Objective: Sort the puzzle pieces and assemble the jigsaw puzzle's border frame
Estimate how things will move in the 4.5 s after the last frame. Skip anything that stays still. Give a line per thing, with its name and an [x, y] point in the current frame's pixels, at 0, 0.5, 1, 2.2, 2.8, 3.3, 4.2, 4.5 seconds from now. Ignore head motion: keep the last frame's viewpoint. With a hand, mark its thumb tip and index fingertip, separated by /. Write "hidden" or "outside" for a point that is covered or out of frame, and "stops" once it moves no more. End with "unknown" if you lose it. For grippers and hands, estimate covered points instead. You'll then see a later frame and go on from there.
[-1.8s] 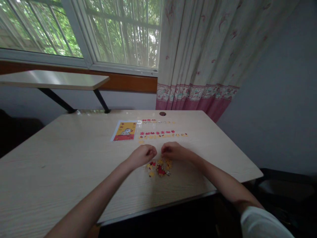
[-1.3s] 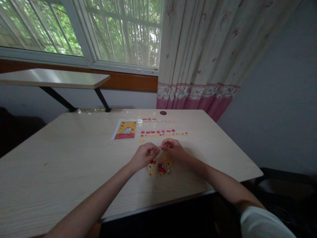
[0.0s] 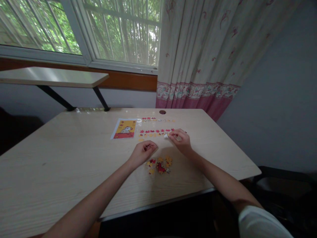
white puzzle piece: [166, 136] [168, 134] [176, 122] hidden [178, 121] stops
right hand: [169, 136]/[169, 137] [171, 134]/[170, 134] [179, 121]/[179, 121] [175, 126]/[174, 125] [168, 158]/[166, 157] [169, 156]/[166, 155] [160, 149]/[160, 146] [162, 147]/[162, 143]

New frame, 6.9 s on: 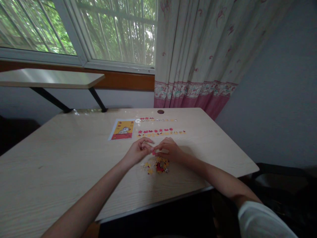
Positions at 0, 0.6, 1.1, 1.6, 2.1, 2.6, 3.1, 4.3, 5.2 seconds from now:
red puzzle piece: [154, 153] [168, 133] [175, 129] stops
yellow patterned puzzle piece: hidden hidden hidden hidden hidden [157, 152] [154, 146] [155, 153] [165, 136]
left hand: [153, 149]/[152, 144] [151, 153]/[152, 152] [151, 153]/[152, 154] [151, 153]/[152, 153] [152, 155]/[153, 156] [156, 155]/[155, 159] [151, 147]/[151, 148] [152, 156]/[150, 159] [150, 157]/[151, 159]
right hand: [156, 156]/[154, 150] [169, 134]/[168, 129] [176, 130]/[175, 128] [170, 137]/[170, 137] [162, 160]/[158, 158] [158, 155]/[156, 151] [158, 149]/[159, 147] [159, 154]/[159, 154] [169, 136]/[169, 137]

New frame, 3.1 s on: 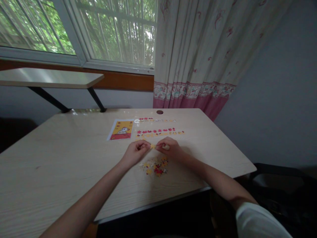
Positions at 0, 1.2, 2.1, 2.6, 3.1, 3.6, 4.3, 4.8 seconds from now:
yellow patterned puzzle piece: [153, 146] [154, 153] [164, 137] [164, 136] [180, 121] stops
left hand: [150, 147]/[150, 149] [151, 156]/[149, 160] [149, 158]/[149, 159] [148, 157]/[149, 159] [148, 157]/[149, 159] [148, 157]/[149, 159] [152, 163]/[153, 158] [153, 156]/[154, 157]
right hand: [157, 149]/[158, 148] [158, 154]/[158, 154] [168, 136]/[168, 138] [168, 136]/[167, 137] [182, 121]/[182, 122] [180, 121]/[180, 121] [159, 160]/[156, 157] [157, 153]/[158, 154]

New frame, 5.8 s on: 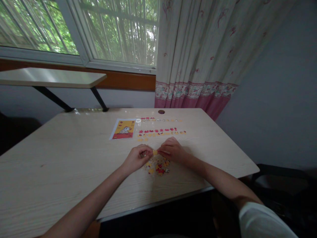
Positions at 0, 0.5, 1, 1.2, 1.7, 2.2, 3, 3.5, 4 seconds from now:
yellow puzzle piece: [155, 152] [167, 134] [163, 136] [155, 140] [153, 140] stops
dark red puzzle piece: hidden hidden hidden hidden hidden hidden [160, 156] [163, 148] [156, 152]
left hand: [152, 154]/[152, 155] [152, 157]/[154, 159] [152, 157]/[153, 159] [151, 158]/[153, 159] [150, 156]/[151, 158] [151, 161]/[152, 160] [152, 160]/[151, 161] [148, 154]/[149, 154] [153, 153]/[153, 153]
right hand: [159, 153]/[159, 152] [169, 135]/[169, 136] [166, 137]/[166, 136] [158, 141]/[159, 140] [156, 140]/[156, 140] [155, 163]/[155, 158] [163, 160]/[162, 156] [166, 150]/[163, 149] [158, 155]/[158, 154]

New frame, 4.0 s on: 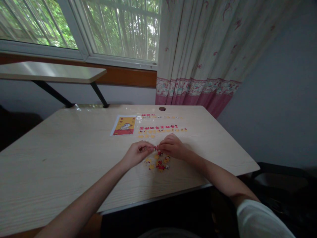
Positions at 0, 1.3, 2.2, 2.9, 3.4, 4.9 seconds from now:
dark red puzzle piece: [157, 149] [172, 124] [181, 126] [181, 126] [181, 126] hidden
left hand: [153, 149]/[154, 150] [146, 148]/[149, 146] [147, 151]/[149, 147] [150, 149]/[149, 149] [151, 148]/[151, 142] [150, 149]/[152, 151]
right hand: [158, 151]/[158, 150] [175, 126]/[175, 125] [182, 125]/[182, 125] [156, 150]/[155, 148] [154, 153]/[154, 149] [174, 129]/[174, 128]

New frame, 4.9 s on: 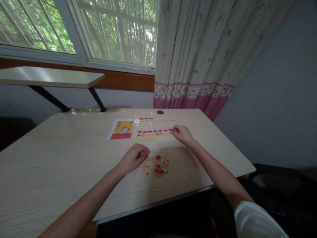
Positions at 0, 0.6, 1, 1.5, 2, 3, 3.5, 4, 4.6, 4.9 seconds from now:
red puzzle piece with white stripe: hidden [150, 150] [151, 151] [162, 135] [158, 117] stops
yellow puzzle piece with dark spot: hidden hidden hidden [147, 156] [147, 156] [149, 154] [152, 153] [165, 137] [157, 139] [156, 140]
left hand: [148, 154]/[150, 155] [147, 151]/[148, 151] [148, 151]/[149, 152] [145, 154]/[147, 154] [147, 157]/[148, 155] [149, 155]/[149, 155] [152, 154]/[149, 152] [142, 153]/[142, 153] [141, 159]/[142, 158] [142, 167]/[144, 161]
right hand: [172, 132]/[172, 131] [154, 152]/[155, 151] [155, 152]/[156, 152] [164, 136]/[164, 136] [159, 117]/[160, 118] [162, 140]/[161, 141] [155, 159]/[155, 155] [166, 141]/[166, 138] [158, 141]/[157, 138] [159, 144]/[157, 140]

